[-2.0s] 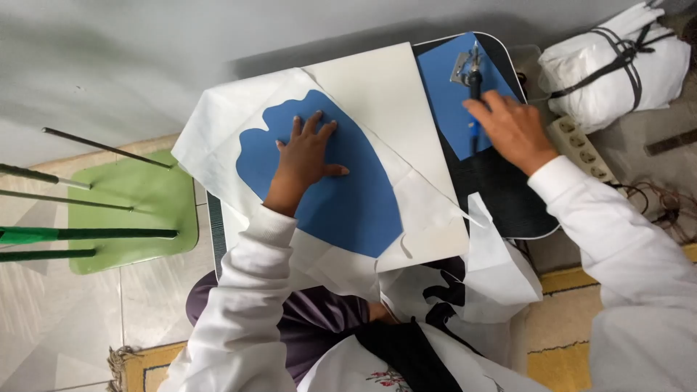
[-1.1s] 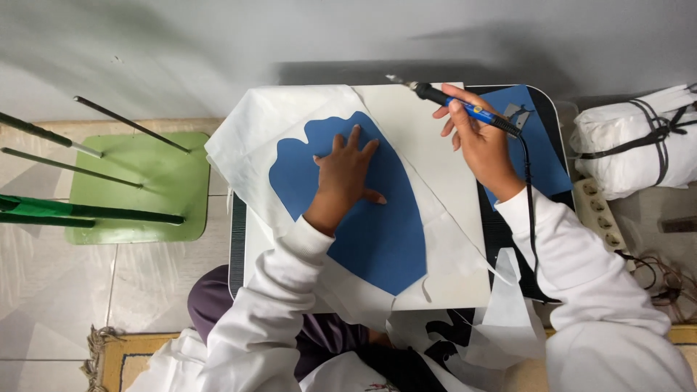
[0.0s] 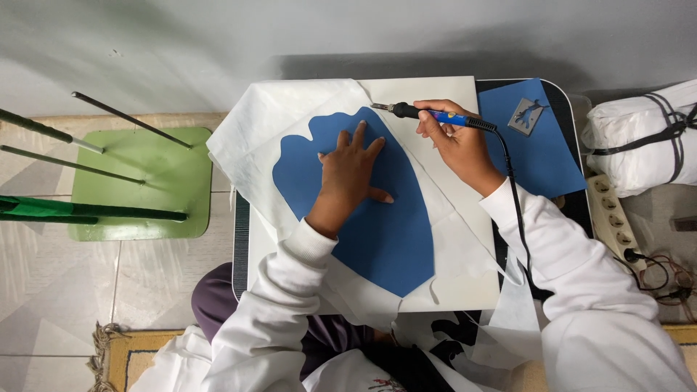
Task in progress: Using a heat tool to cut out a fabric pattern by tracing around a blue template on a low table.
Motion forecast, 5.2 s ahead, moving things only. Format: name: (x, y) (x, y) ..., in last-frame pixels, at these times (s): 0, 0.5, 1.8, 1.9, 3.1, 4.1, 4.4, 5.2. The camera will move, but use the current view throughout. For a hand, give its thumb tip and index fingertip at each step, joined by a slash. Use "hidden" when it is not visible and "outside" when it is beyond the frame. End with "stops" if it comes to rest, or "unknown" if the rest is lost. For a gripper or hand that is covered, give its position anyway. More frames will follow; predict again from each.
blue and black soldering iron: (432, 115) (433, 116) (443, 135) (446, 138) (458, 179) (470, 215) (475, 229) (481, 244)
left hand: (390, 207)/(383, 144) (390, 207)/(383, 143) (391, 206)/(383, 142) (391, 205)/(383, 142) (389, 204)/(383, 144) (390, 206)/(383, 145) (389, 206)/(383, 140) (386, 203)/(393, 180)
right hand: (423, 115)/(417, 109) (423, 116)/(417, 109) (426, 129)/(418, 122) (429, 133)/(421, 126) (441, 175)/(436, 163) (457, 214)/(451, 201) (458, 229)/(457, 214) (466, 243)/(460, 228)

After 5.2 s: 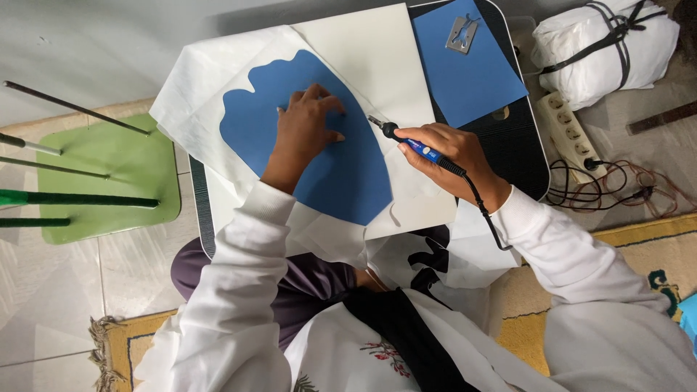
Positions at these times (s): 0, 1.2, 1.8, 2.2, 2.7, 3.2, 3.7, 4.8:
blue and black soldering iron: (416, 146) (423, 169) (430, 184) (430, 186) (436, 203) (437, 207) (437, 209) (439, 232)
left hand: (338, 141)/(340, 116) (354, 166)/(342, 123) (354, 166)/(352, 134) (359, 175)/(353, 136) (360, 173)/(352, 135) (359, 174)/(355, 143) (366, 182)/(356, 144) (368, 180)/(362, 155)
right hand: (402, 147)/(394, 135) (409, 170)/(403, 157) (416, 186)/(409, 171) (415, 188)/(408, 174) (420, 206)/(413, 191) (423, 209)/(416, 194) (423, 212)/(416, 196) (426, 234)/(419, 218)

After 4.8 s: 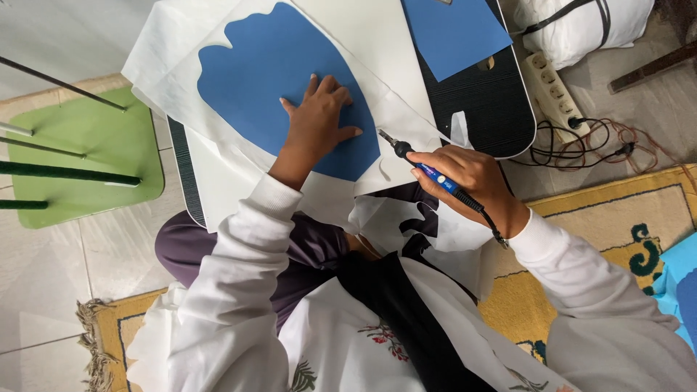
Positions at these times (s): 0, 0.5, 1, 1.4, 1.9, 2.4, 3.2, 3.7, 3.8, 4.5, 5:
blue and black soldering iron: (428, 169) (427, 175) (428, 190) (431, 201) (431, 201) (430, 203) (450, 166) (435, 163) stops
left hand: (355, 134)/(348, 107) (362, 146)/(347, 107) (362, 145)/(347, 105) (363, 145)/(348, 102) (352, 154)/(353, 123) stops
right hand: (415, 172)/(407, 157) (416, 175)/(409, 162) (415, 191)/(411, 177) (416, 202)/(413, 186) (418, 201)/(414, 187) (415, 205)/(412, 189) (439, 163)/(429, 160) (423, 161)/(415, 161) stops

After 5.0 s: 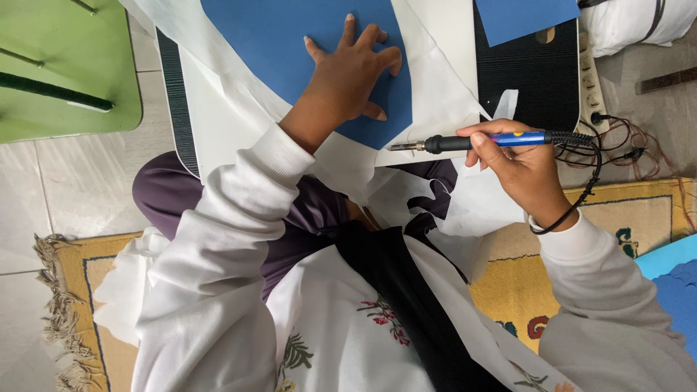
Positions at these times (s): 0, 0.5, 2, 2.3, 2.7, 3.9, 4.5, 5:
blue and black soldering iron: (487, 140) (493, 135) (519, 115) (524, 113) (527, 111) outside outside outside
left hand: (378, 119)/(394, 73) (379, 118)/(393, 73) (378, 118)/(393, 72) (377, 117)/(393, 73) (378, 117)/(393, 70) (364, 84)/(345, 32) (367, 88)/outside (365, 88)/outside
right hand: (475, 135)/(460, 134) (480, 131)/(466, 128) (507, 108)/(493, 107) (511, 105)/(496, 106) (514, 103)/(501, 104) outside outside outside

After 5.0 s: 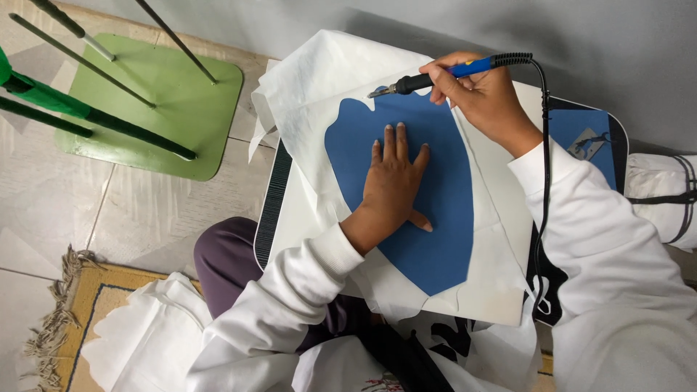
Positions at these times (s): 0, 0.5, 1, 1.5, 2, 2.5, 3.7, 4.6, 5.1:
blue and black soldering iron: (446, 73) (426, 76) (428, 79) (435, 83) (443, 88) (448, 89) (441, 73) (445, 49) (444, 48)
left hand: (427, 232)/(426, 147) (425, 230)/(425, 147) (428, 230)/(425, 147) (428, 230)/(427, 148) (426, 229)/(427, 148) (428, 229)/(426, 149) (427, 231)/(427, 148) (423, 202)/(415, 147) (422, 204)/(408, 125)
right hand: (431, 72)/(420, 73) (410, 77)/(401, 74) (410, 80)/(404, 77) (417, 82)/(409, 83) (423, 88)/(416, 88) (428, 93)/(420, 90) (420, 76)/(417, 74) (423, 55)/(418, 57) (423, 57)/(417, 56)

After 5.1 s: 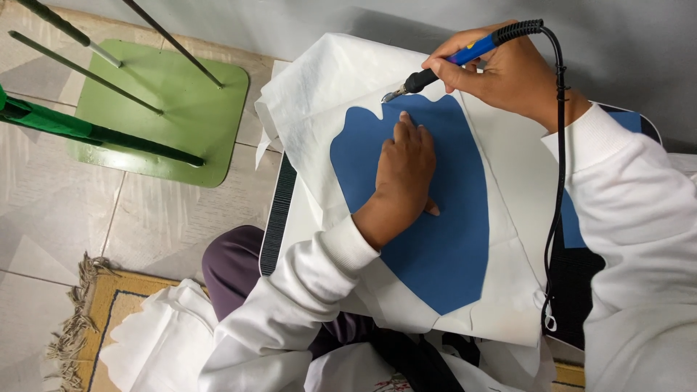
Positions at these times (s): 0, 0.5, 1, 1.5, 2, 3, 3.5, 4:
blue and black soldering iron: (457, 58) (454, 45) (462, 36) (465, 37) (473, 36) (491, 42) (498, 42) (506, 42)
left hand: (434, 215)/(418, 133) (435, 214)/(417, 135) (440, 211)/(415, 127) (437, 203)/(410, 130) (435, 205)/(409, 131) (436, 205)/(426, 118) stops
right hand: (433, 68)/(428, 66) (427, 58)/(422, 60) (436, 49)/(430, 51) (437, 51)/(432, 51) (446, 47)/(441, 48) (466, 51)/(459, 52) (475, 52)/(467, 53) (482, 51)/(475, 55)

